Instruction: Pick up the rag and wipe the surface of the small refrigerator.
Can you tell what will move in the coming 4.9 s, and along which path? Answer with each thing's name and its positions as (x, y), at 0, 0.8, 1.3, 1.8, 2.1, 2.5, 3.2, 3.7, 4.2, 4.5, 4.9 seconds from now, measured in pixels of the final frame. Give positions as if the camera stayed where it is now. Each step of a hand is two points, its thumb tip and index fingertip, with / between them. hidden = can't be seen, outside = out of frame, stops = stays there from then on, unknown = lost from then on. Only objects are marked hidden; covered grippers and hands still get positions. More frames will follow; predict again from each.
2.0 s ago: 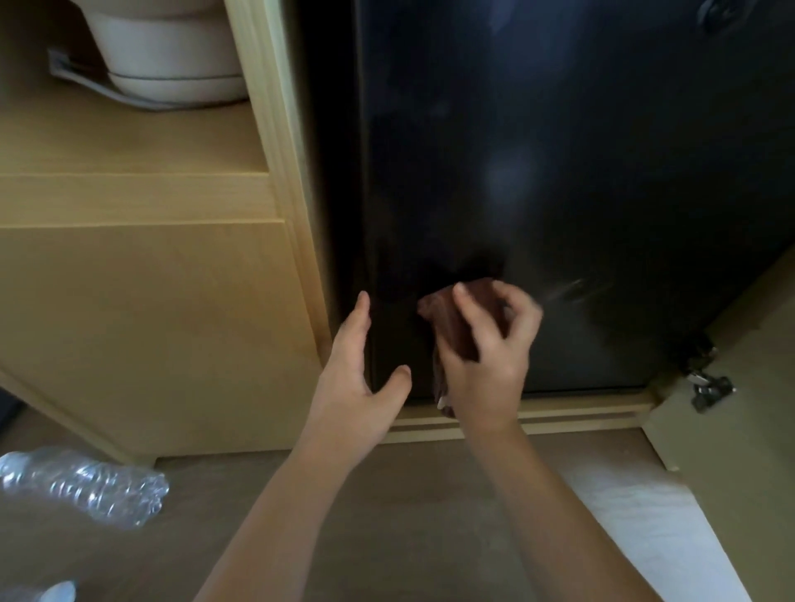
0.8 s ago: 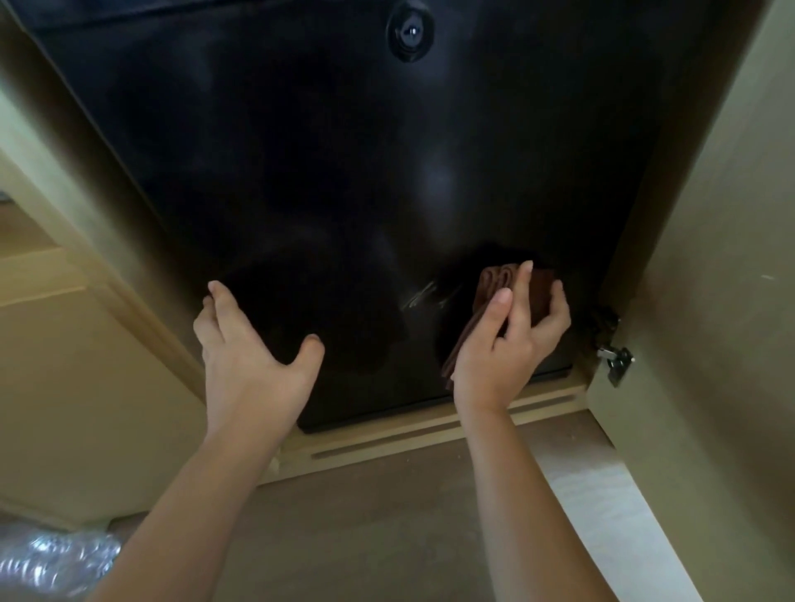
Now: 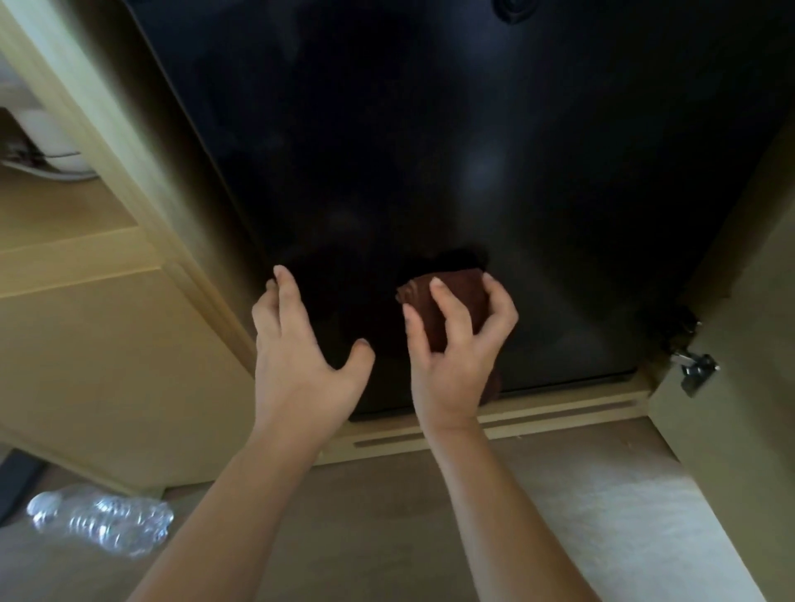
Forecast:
brown folded rag: (447, 310) (457, 323) (638, 274) (658, 281) (608, 363) (625, 321) (581, 399) (462, 418) (521, 400) (544, 414) (516, 427)
left hand: (368, 334)/(280, 253) (377, 345)/(284, 275) (533, 357)/(489, 258) (527, 364)/(491, 270) (512, 376)/(486, 290) (522, 373)/(497, 284) (498, 401)/(475, 315) (421, 419)/(366, 345) (405, 414)/(345, 344) (405, 417)/(351, 344) (408, 418)/(356, 347)
right hand: (406, 304)/(433, 280) (434, 321)/(454, 296) (626, 260)/(672, 237) (700, 245)/(757, 222) (646, 333)/(682, 320) (663, 291)/(714, 275) (612, 371)/(644, 359) (471, 392)/(498, 363) (546, 374)/(579, 359) (571, 382)/(601, 369) (544, 393)/(569, 379)

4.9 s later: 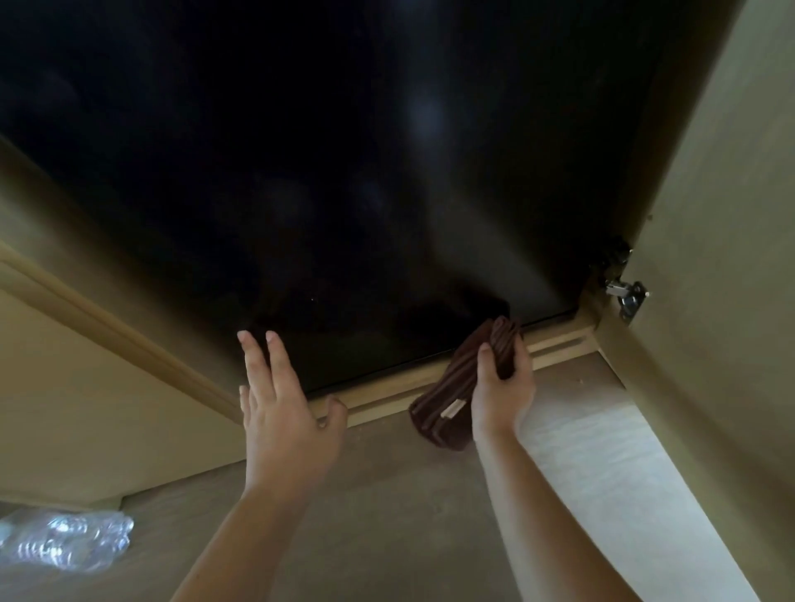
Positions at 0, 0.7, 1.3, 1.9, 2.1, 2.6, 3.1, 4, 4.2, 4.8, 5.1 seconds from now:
brown folded rag: (463, 382) (374, 419) (373, 349) (310, 334) (249, 331) (205, 333) (265, 384) (326, 368) (334, 386) (328, 352) (355, 398)
left hand: (339, 392)/(269, 325) (314, 394)/(239, 333) (294, 391)/(213, 328) (249, 406)/(175, 340) (208, 421)/(139, 349) (180, 438)/(129, 364) (193, 442)/(147, 369) (249, 439)/(204, 369) (256, 423)/(209, 355) (282, 402)/(224, 338) (278, 400)/(222, 337)
right hand: (486, 344)/(511, 326) (388, 381)/(412, 354) (373, 325)/(401, 279) (297, 339)/(303, 277) (209, 324)/(248, 261) (185, 324)/(199, 276) (252, 358)/(272, 316) (320, 345)/(337, 309) (322, 374)/(334, 339) (333, 310)/(358, 274) (338, 402)/(345, 370)

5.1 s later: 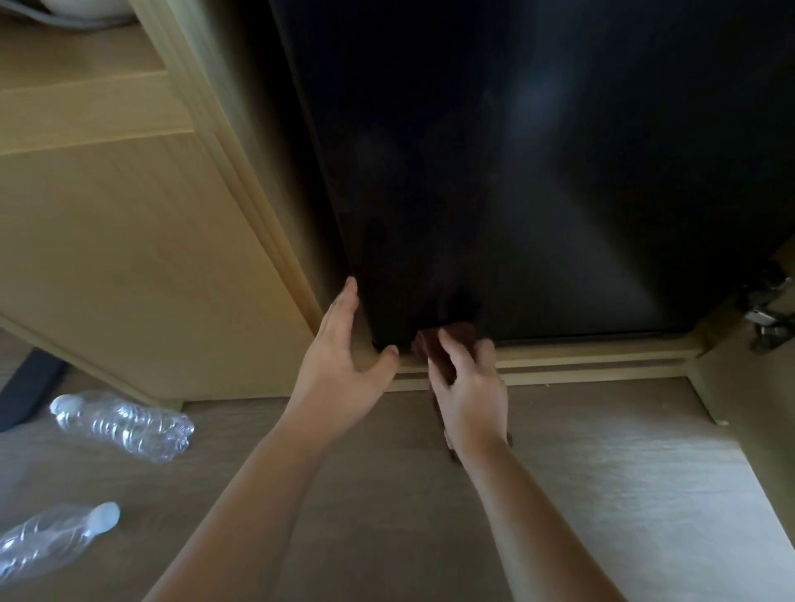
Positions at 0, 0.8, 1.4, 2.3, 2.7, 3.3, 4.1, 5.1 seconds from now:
brown folded rag: (447, 362) (484, 393) (499, 357) (499, 401) (521, 387) (395, 402) (409, 392) (530, 431)
left hand: (395, 345)/(350, 270) (406, 344)/(353, 270) (408, 342)/(359, 270) (403, 337)/(355, 267) (396, 341)/(357, 265) (389, 352)/(356, 271) (388, 359)/(355, 268) (479, 378)/(451, 300)
right hand: (429, 362)/(442, 333) (478, 362)/(493, 337) (507, 319)/(526, 289) (494, 365)/(505, 340) (551, 343)/(568, 329) (402, 357)/(415, 342) (390, 377)/(401, 351) (519, 380)/(537, 345)

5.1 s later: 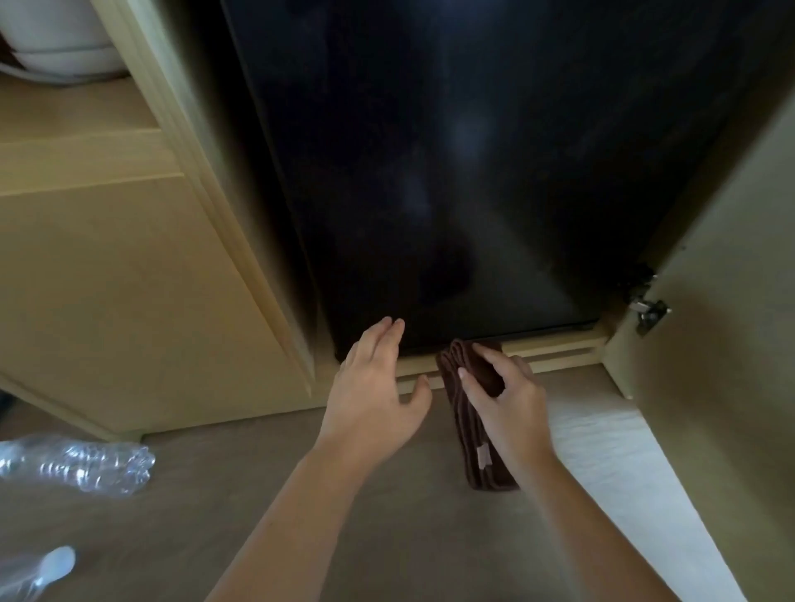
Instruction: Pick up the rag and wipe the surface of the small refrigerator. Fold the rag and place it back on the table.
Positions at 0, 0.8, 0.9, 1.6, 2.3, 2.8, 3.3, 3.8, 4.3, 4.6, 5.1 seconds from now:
brown folded rag: (475, 412) (626, 258) (633, 176) hidden hidden hidden hidden hidden hidden hidden hidden
left hand: (428, 367)/(401, 305) (472, 259)/(460, 244) (457, 236)/(448, 229) unknown
right hand: (462, 370)/(475, 340) (594, 253)/(613, 190) (593, 213)/(619, 142) unknown

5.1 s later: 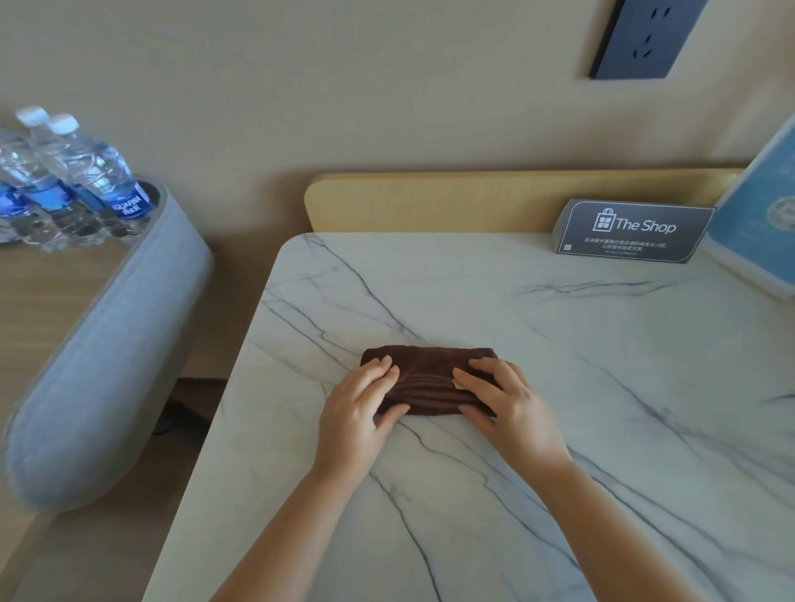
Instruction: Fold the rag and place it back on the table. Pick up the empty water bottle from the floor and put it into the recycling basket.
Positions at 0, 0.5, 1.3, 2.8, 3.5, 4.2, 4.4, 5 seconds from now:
brown folded rag: (429, 380) (421, 311) (414, 243) stops
left hand: (404, 400)/(394, 368) (400, 334)/(392, 302) (392, 265)/(389, 237) outside outside unknown
right hand: (463, 402)/(459, 371) (451, 328)/(447, 300) (437, 256)/(433, 234) outside outside unknown

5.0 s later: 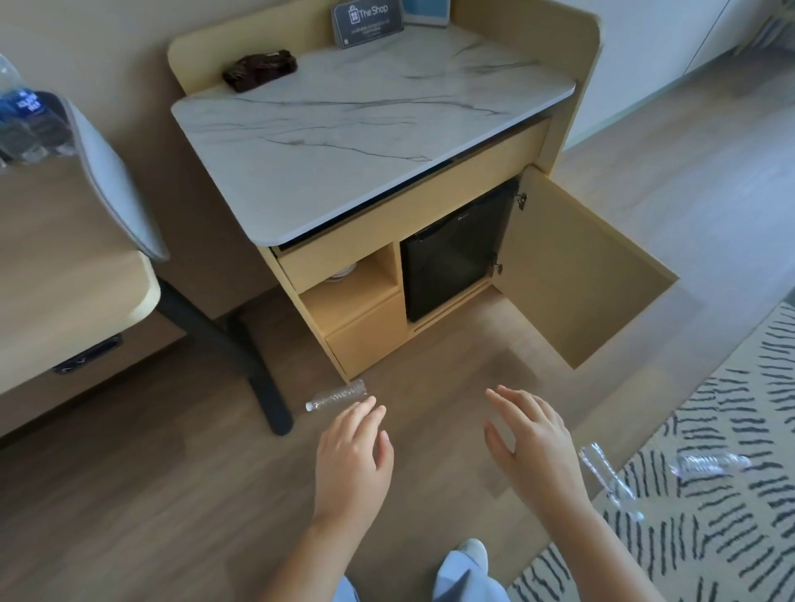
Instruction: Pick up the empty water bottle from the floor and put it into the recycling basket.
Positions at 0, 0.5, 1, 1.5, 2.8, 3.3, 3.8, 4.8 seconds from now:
empty clear plastic bottle: (337, 396) (337, 396) (337, 396) (337, 396) (344, 398) (338, 428) (329, 403) (399, 341)
empty clear plastic bottle: (340, 442) (340, 442) (340, 442) (340, 442) (339, 445) (345, 466) (355, 436) (464, 436)
left hand: (381, 431)/(385, 414) (228, 436)/(243, 421) (278, 414)/(281, 403) (318, 429)/(314, 424) (334, 412)/(328, 395) (330, 446)/(323, 432) (329, 427)/(318, 414) (391, 379)/(380, 345)
right hand: (490, 430)/(489, 397) (351, 426)/(356, 399) (346, 428)/(351, 407) (354, 442)/(360, 425) (345, 430)/(362, 421) (350, 451)/(367, 441) (366, 422)/(386, 407) (495, 397)/(572, 343)

